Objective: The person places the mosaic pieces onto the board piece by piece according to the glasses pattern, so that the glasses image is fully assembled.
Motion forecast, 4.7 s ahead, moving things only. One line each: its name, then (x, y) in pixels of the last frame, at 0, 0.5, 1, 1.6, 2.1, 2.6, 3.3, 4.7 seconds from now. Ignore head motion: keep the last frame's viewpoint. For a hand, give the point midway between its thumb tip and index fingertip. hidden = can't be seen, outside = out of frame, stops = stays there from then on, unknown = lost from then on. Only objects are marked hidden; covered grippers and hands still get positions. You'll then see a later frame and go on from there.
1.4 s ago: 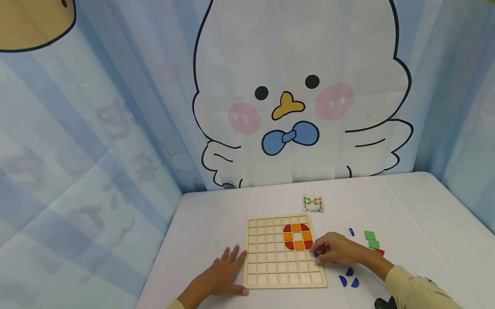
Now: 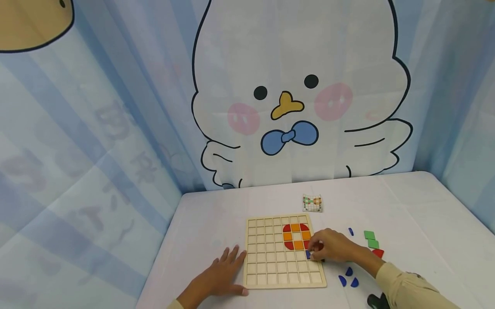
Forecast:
blue semicircle mosaic piece: hidden (323, 258) (323, 257) (327, 258) (329, 260) (327, 255) (322, 260) (314, 264)
right hand: (309, 254) (317, 250) (320, 255) (325, 260) (325, 260) (323, 258) (320, 261) (313, 264)

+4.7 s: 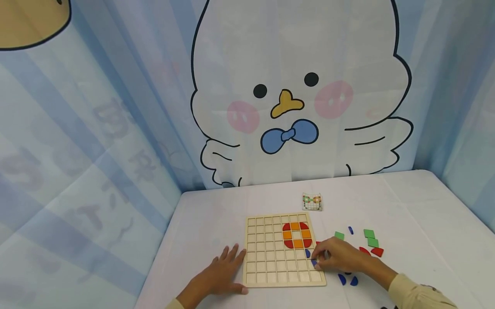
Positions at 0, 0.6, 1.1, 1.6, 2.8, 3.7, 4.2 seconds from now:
right hand: (313, 263) (314, 263) (311, 263) (310, 263) (348, 227) stops

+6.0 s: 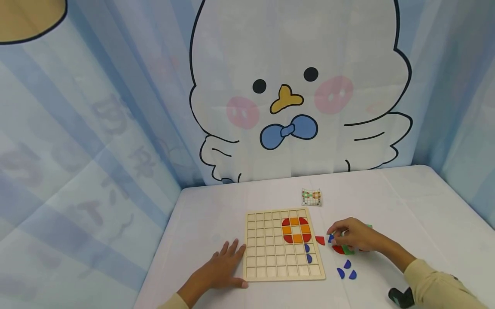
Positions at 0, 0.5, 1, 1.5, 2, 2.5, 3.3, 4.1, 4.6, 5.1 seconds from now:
blue semicircle mosaic piece: (331, 238) (311, 257) (301, 269) stops
right hand: (329, 238) (310, 258) (300, 270) (301, 269) (301, 271) (301, 269) (321, 234) (336, 230) stops

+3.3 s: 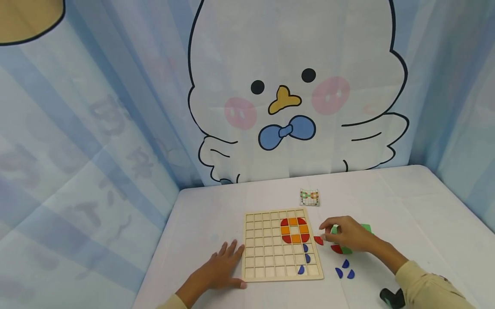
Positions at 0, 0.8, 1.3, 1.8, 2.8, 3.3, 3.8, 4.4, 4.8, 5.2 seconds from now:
green square mosaic piece: (335, 229) (336, 231) (336, 231) (336, 230) (326, 228) (310, 227) (297, 227) (284, 228) (280, 230) (276, 231)
right hand: (320, 234) (334, 230) (335, 229) (334, 231) (323, 227) (309, 226) (297, 226) (286, 227) (282, 228) (278, 230)

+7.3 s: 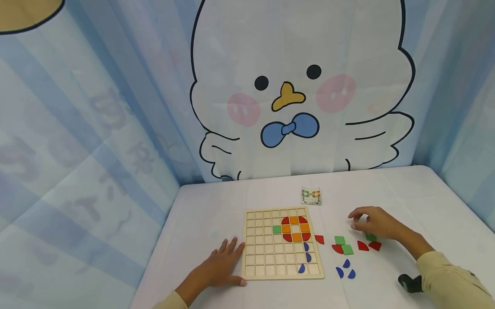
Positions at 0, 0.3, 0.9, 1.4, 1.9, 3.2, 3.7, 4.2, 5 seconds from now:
green square mosaic piece: (367, 227) (367, 227) (368, 229) (368, 230) (359, 226) (308, 226) (296, 223) (280, 225) (269, 229)
right hand: (349, 224) (361, 225) (364, 228) (364, 229) (352, 227) (308, 226) (296, 222) (281, 224) (270, 229)

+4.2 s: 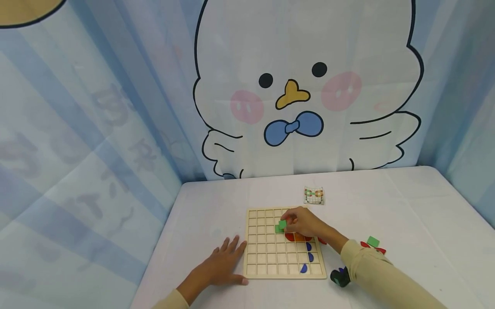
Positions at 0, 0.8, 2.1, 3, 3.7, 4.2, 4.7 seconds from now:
green square mosaic piece: (282, 224) (271, 228) stops
right hand: (283, 223) (272, 228) (271, 229) (311, 230) (320, 240) (319, 239) (316, 235)

